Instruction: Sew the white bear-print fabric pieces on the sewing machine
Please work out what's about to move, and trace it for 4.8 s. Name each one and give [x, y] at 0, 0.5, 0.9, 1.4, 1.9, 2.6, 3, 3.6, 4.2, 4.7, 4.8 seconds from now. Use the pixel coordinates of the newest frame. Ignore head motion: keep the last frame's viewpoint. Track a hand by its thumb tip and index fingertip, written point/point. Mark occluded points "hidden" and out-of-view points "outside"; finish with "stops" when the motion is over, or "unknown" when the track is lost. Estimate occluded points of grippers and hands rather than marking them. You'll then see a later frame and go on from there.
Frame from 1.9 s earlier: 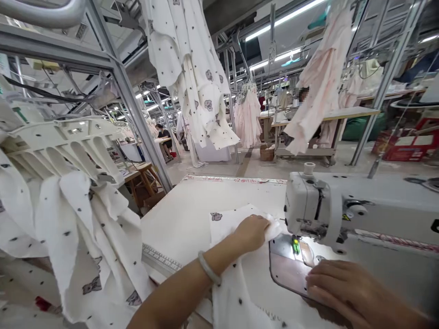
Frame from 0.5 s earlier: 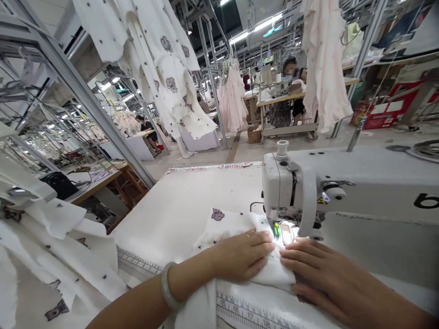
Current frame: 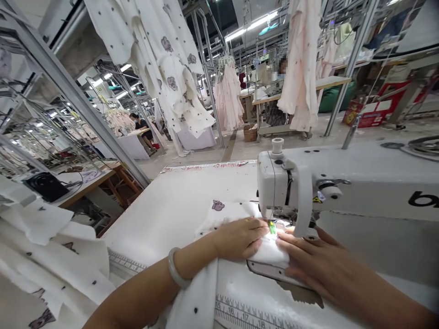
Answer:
small white bear-print fabric piece with ruffle: [226, 238] [228, 235] [226, 242] [223, 236] [224, 232] [218, 231] [218, 230] [223, 264] [231, 270] [229, 264] [229, 262]
left hand: [261, 242]/[272, 237] [259, 241]/[268, 238] [259, 256]/[276, 254] [261, 244]/[275, 246] [264, 247]/[275, 248] [253, 236]/[269, 232] [255, 235]/[270, 233] [246, 233]/[243, 232] [261, 238]/[259, 228] [259, 258]/[275, 250] [258, 251]/[274, 245]
right hand: [286, 266]/[279, 251] [289, 268]/[276, 249] [292, 270]/[281, 265] [292, 264]/[277, 254] [289, 266]/[273, 252] [291, 258]/[280, 244] [292, 257]/[280, 243] [292, 255]/[279, 245] [293, 304]/[275, 289] [287, 266]/[270, 249] [286, 263]/[272, 246]

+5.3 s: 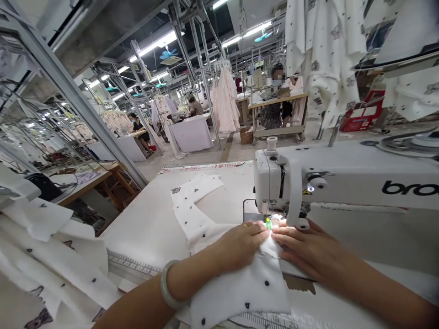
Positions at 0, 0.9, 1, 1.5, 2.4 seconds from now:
small white bear-print fabric piece with ruffle: [228, 254] [229, 245] [229, 244] [227, 238] [210, 241]
left hand: [257, 240]/[273, 237] [260, 238]/[266, 235] [263, 245]/[269, 241] [248, 236]/[265, 226] [179, 232]/[179, 235]
right hand: [282, 253]/[270, 239] [285, 254]/[271, 239] [287, 257]/[272, 245] [284, 252]/[273, 239] [283, 277]/[262, 252]

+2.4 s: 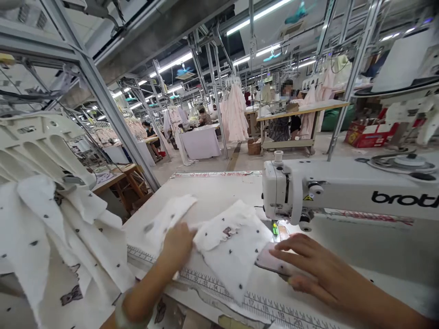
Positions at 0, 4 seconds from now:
large white bear-print fabric piece: [72, 251] [155, 273]
left hand: [192, 231]/[190, 234] [217, 252]/[226, 241]

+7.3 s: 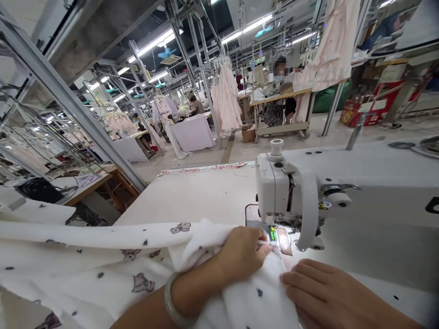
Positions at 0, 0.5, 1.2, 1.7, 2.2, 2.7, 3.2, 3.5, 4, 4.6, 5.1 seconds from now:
large white bear-print fabric piece: [171, 270] [170, 270] [171, 269] [170, 271] [165, 285] [163, 275] [166, 267] [165, 268] [171, 268] [168, 267] [167, 265]
left hand: [271, 246]/[270, 247] [267, 246]/[266, 242] [263, 232]/[264, 233] [263, 231]/[263, 233] [287, 322]/[285, 290] [283, 290]/[285, 268] [292, 302]/[283, 263] [249, 295]/[263, 283] [269, 265]/[262, 255] [254, 274]/[273, 263] [263, 292]/[281, 282]
right hand: [302, 294]/[281, 297] [288, 279]/[273, 259] [291, 263]/[285, 266] [291, 265]/[277, 256] [300, 266]/[294, 272] [296, 267]/[293, 275] [300, 311]/[295, 302] outside [287, 288]/[275, 272] [304, 310]/[292, 305] [305, 326]/[307, 327]

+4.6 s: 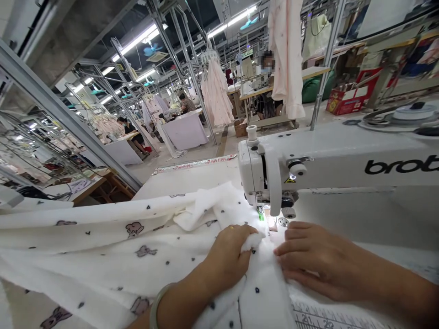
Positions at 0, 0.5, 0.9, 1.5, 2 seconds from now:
left hand: [244, 250]/[259, 239] [252, 264]/[267, 255] [253, 245]/[264, 243] [256, 246]/[266, 246] [260, 257]/[268, 240]
right hand: [282, 271]/[275, 270] [284, 283]/[287, 286] [281, 260]/[273, 263] unknown

